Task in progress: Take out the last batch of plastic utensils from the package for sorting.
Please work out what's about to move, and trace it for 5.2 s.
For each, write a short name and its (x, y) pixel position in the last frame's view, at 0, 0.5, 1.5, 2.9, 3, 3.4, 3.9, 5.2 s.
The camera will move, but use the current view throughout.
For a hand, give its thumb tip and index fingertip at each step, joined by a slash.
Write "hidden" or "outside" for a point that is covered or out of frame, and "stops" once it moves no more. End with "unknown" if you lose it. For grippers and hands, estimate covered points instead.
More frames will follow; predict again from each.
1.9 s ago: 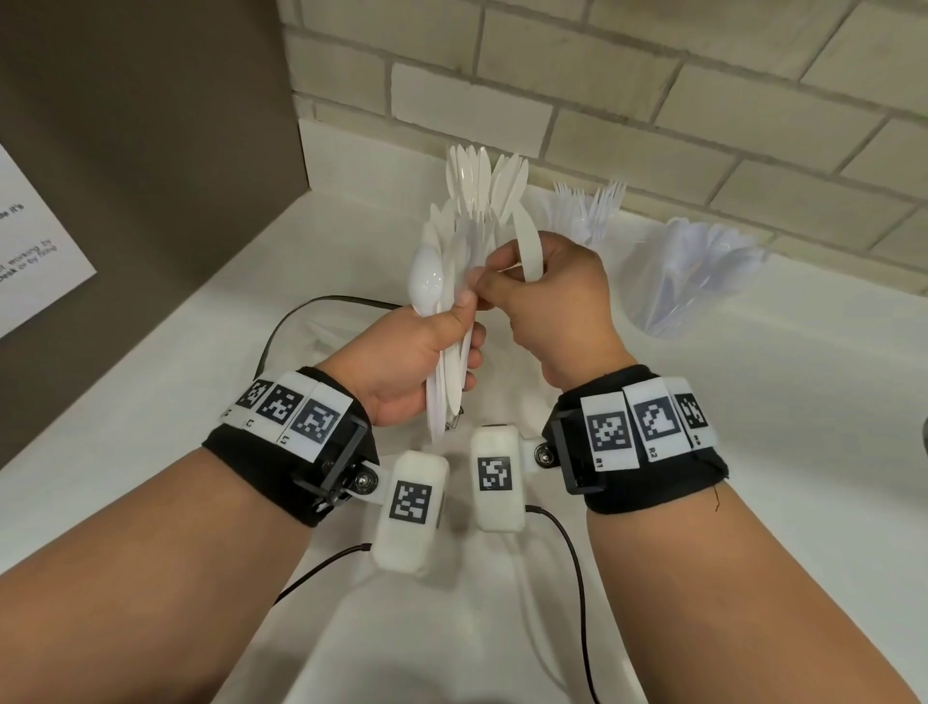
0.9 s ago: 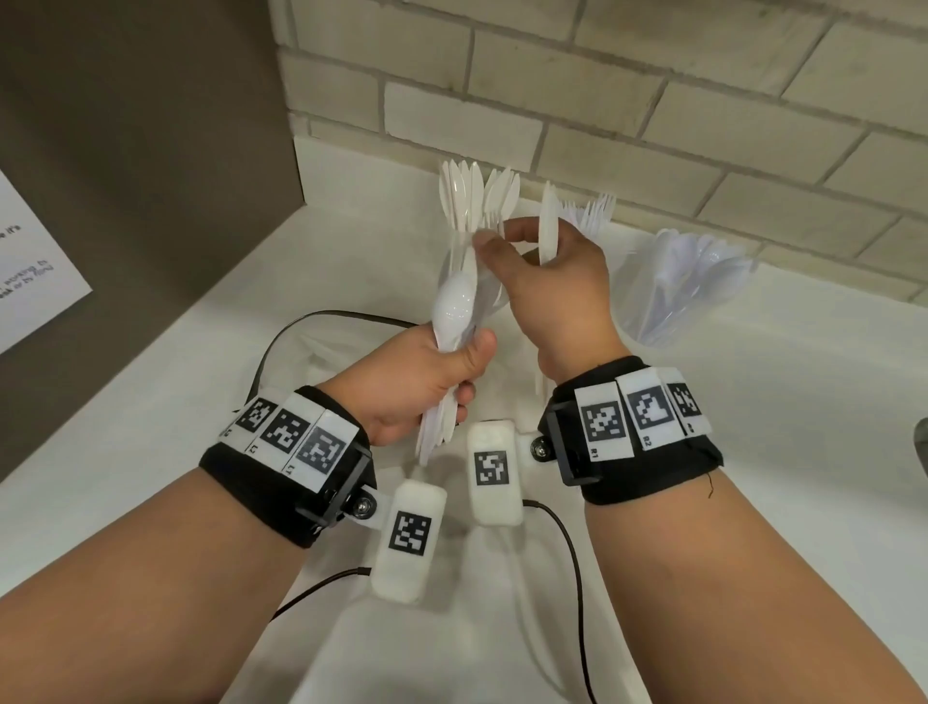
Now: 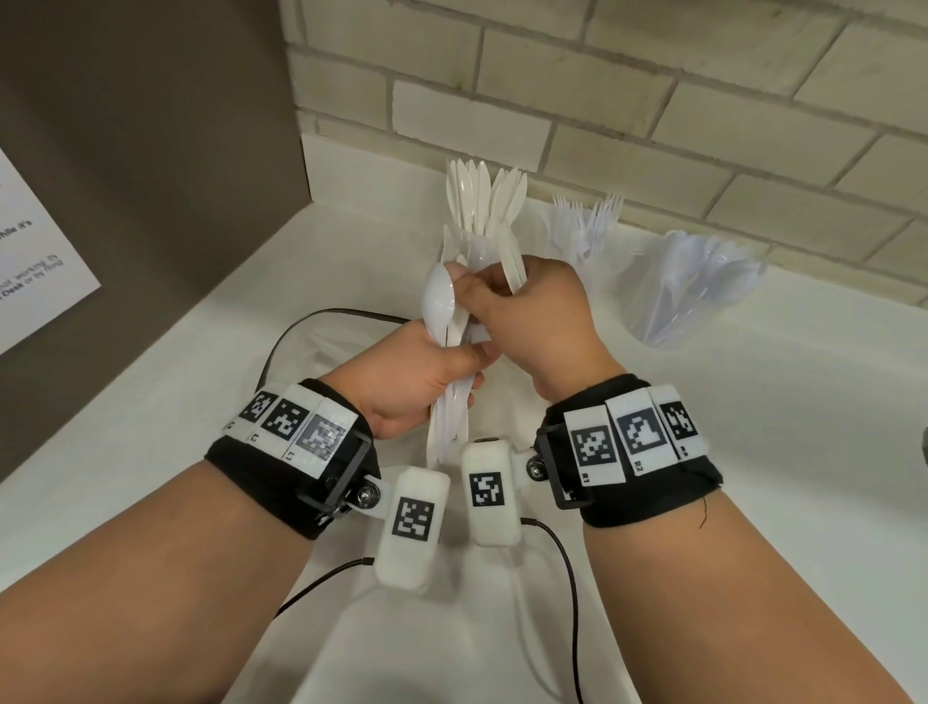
bunch of white plastic utensils: (448, 348) (442, 347) (440, 329) (446, 344) (451, 351) (448, 341) (442, 342) (439, 345)
bunch of white plastic knives: (515, 287) (515, 290) (518, 314) (512, 283) (517, 280) (512, 282) (508, 275) (504, 294)
left hand: (501, 352)/(505, 343) (500, 349)/(501, 337) (466, 297)/(502, 323) (496, 346)/(482, 349) (500, 353)/(482, 358) (478, 312)/(487, 335) (484, 329)/(489, 331) (450, 291)/(485, 331)
right hand: (451, 263)/(470, 300) (475, 270)/(477, 293) (492, 267)/(477, 281) (450, 267)/(474, 289) (448, 262)/(480, 294) (480, 261)/(482, 296) (460, 253)/(476, 240) (456, 268)/(463, 272)

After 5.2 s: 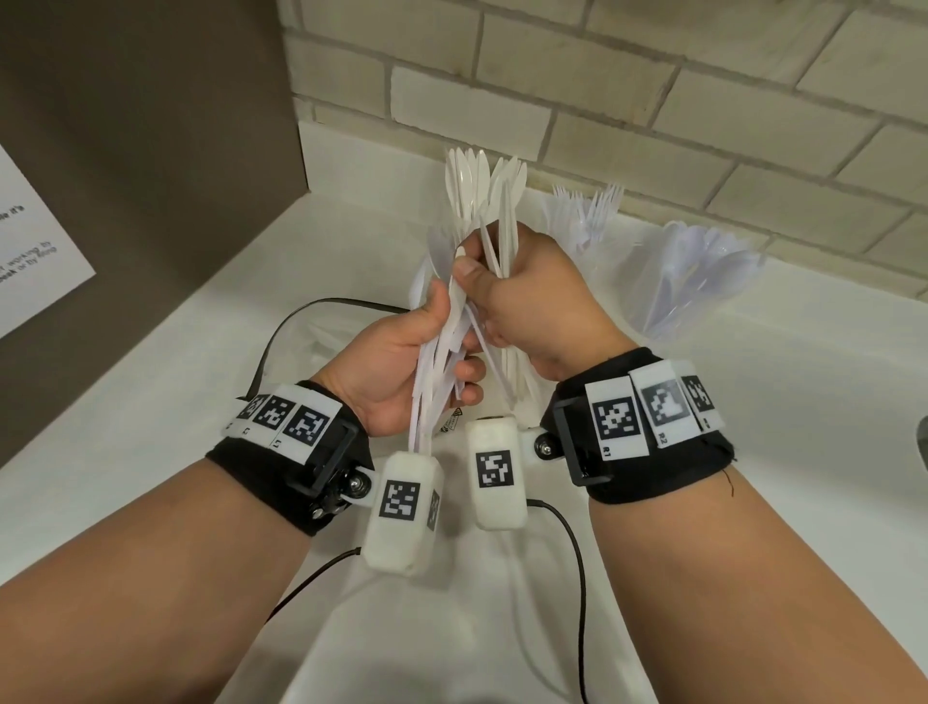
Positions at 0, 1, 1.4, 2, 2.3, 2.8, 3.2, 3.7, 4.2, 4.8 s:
bunch of white plastic utensils: (438, 334) (423, 315) (421, 313) (416, 302) (418, 283) (379, 263) (400, 283) (400, 282) (383, 274) (390, 274)
bunch of white plastic knives: (503, 283) (489, 270) (476, 279) (470, 294) (494, 270) (584, 145) (569, 214) (550, 158) (528, 95) (499, 187)
left hand: (448, 280)/(484, 320) (474, 318)/(469, 307) (467, 341)/(479, 317) (435, 273)/(490, 276) (435, 275)/(473, 284) (394, 244)/(419, 246) (421, 261)/(440, 273) (421, 255)/(440, 264) (404, 248)/(424, 251) (409, 252)/(427, 254)
right hand: (455, 256)/(462, 260) (450, 280)/(447, 270) (425, 289)/(445, 278) (436, 307)/(434, 297) (458, 299)/(463, 296) (552, 134)/(544, 132) (532, 195)/(543, 200) (490, 328)/(500, 322) (518, 69)/(514, 75) (482, 143)/(512, 113)

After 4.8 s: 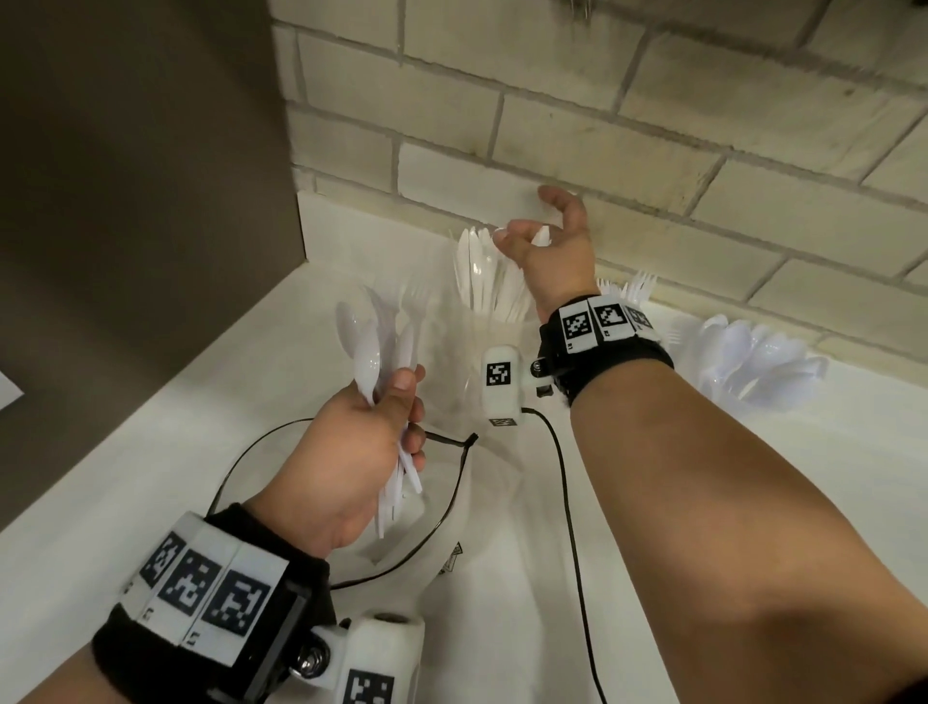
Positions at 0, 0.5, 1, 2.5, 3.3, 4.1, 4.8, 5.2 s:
bunch of white plastic utensils: (386, 395) (407, 405) (481, 489) (464, 459) (456, 445) (526, 424) (540, 432) (531, 428)
bunch of white plastic forks: hidden hidden (556, 477) (618, 451) (790, 286) (632, 327) (622, 339) hidden
left hand: (410, 369)/(432, 369) (429, 377)/(458, 375) (529, 490)/(547, 539) (502, 446)/(530, 448) (501, 410)/(531, 441) (577, 399)/(587, 437) (598, 410)/(606, 441) (588, 411)/(594, 442)
right hand: (499, 229)/(533, 198) (515, 212)/(521, 186) (549, 351)/(524, 365) (516, 386)/(529, 401) (689, 228)/(713, 230) (635, 267)/(624, 258) (595, 270)/(604, 251) (612, 263)/(606, 248)

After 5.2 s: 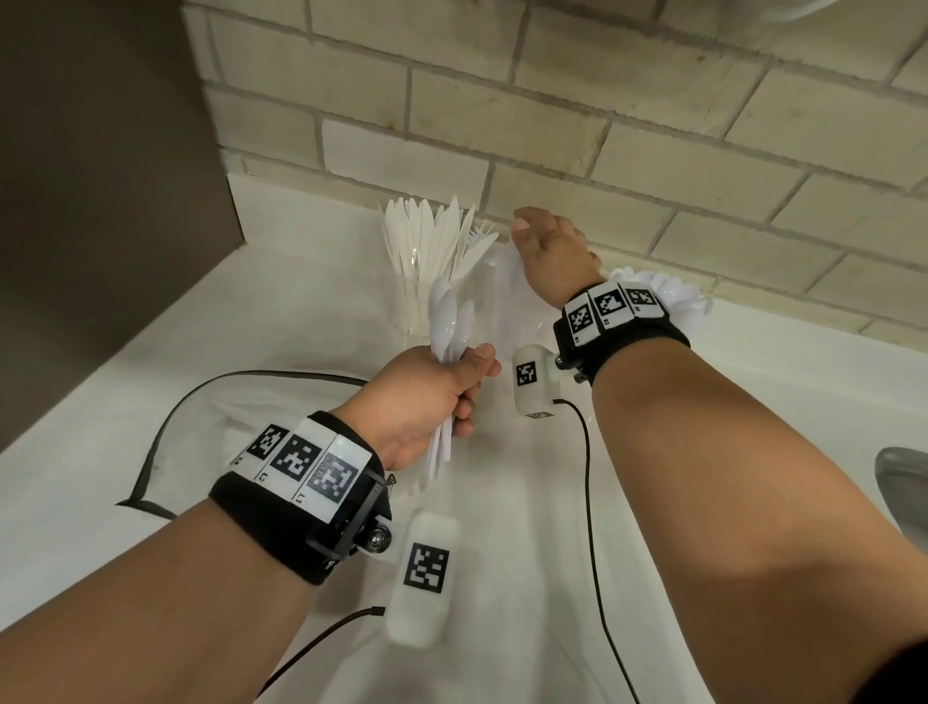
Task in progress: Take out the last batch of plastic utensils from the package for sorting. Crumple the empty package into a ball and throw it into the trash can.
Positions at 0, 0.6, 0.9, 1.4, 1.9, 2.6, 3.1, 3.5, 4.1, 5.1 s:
bunch of white plastic utensils: (445, 366) (519, 410) (620, 375) (732, 259) (635, 317) hidden hidden hidden hidden hidden
translucent plastic bag with black zipper: (235, 435) (235, 435) (235, 435) (235, 435) (363, 424) (481, 401) (494, 416) (493, 371) (450, 453) (415, 450)
left hand: (493, 346)/(500, 373) (587, 469)/(578, 438) (589, 415)/(577, 447) (489, 442)/(467, 364) (454, 423)/(469, 388) (443, 283)/(446, 290) (452, 412)/(455, 368) (433, 395)/(432, 351) (425, 405)/(437, 358) (412, 407)/(424, 420)
right hand: (521, 223)/(519, 211) (488, 365)/(508, 336) (596, 341)/(623, 343) (741, 223)/(781, 211) (627, 296)/(664, 283) (478, 381)/(484, 342) (578, 347)/(565, 336) (539, 422)/(539, 382) (479, 482)/(510, 430) (451, 542)/(400, 456)

